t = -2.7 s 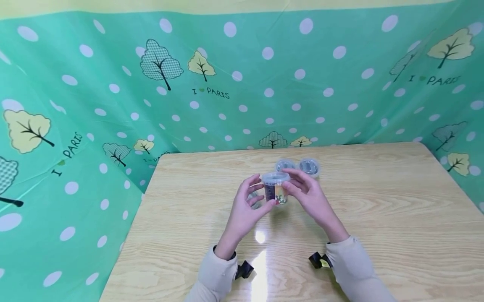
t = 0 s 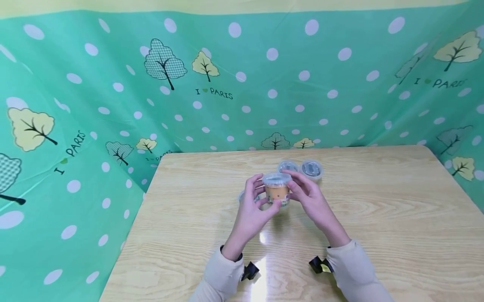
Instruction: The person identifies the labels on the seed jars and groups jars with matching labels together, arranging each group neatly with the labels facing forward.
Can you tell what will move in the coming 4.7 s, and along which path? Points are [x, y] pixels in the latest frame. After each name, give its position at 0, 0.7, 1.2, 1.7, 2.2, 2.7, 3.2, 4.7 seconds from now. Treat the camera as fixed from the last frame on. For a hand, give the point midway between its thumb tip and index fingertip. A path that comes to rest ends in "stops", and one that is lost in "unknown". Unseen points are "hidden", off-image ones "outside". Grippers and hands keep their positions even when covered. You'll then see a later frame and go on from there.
seed jar with orange label: [277, 189] [274, 188] [275, 187] [275, 188] [274, 188] [274, 189] [271, 189] [259, 176]
left hand: [270, 189] [269, 187] [268, 186] [267, 185] [266, 185] [265, 185] [259, 181] [247, 172]
right hand: [284, 177] [285, 176] [284, 177] [285, 177] [285, 175] [284, 176] [280, 178] [266, 170]

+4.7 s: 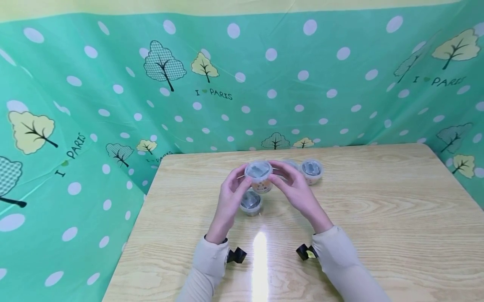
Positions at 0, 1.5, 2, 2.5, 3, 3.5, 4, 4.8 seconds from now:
seed jar with orange label: [259, 176] [250, 172] [248, 173] stops
right hand: [267, 170] [256, 168] [254, 170] [253, 173] stops

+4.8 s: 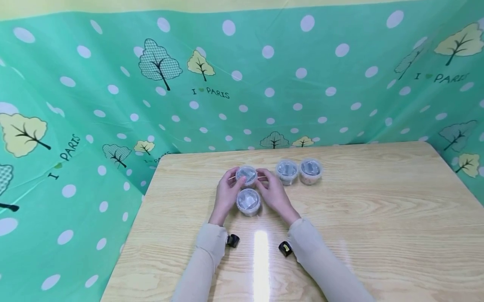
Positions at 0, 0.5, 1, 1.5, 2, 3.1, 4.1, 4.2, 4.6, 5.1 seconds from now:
left hand: [239, 172] [238, 168] [255, 163] [267, 168] [275, 174] [278, 174] [282, 166] [282, 166] [279, 168] [273, 170]
right hand: [252, 176] [260, 172] [272, 165] [283, 161] [290, 162] [289, 168] [294, 165] [294, 164] [294, 160] [289, 166]

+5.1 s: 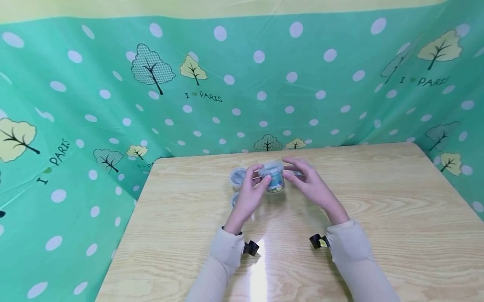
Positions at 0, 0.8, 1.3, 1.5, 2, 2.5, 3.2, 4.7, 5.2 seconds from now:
left hand: [266, 172] [264, 177] [262, 181] [262, 181] [262, 183] stops
right hand: [282, 167] [279, 176] [280, 175] [280, 176] [279, 176] stops

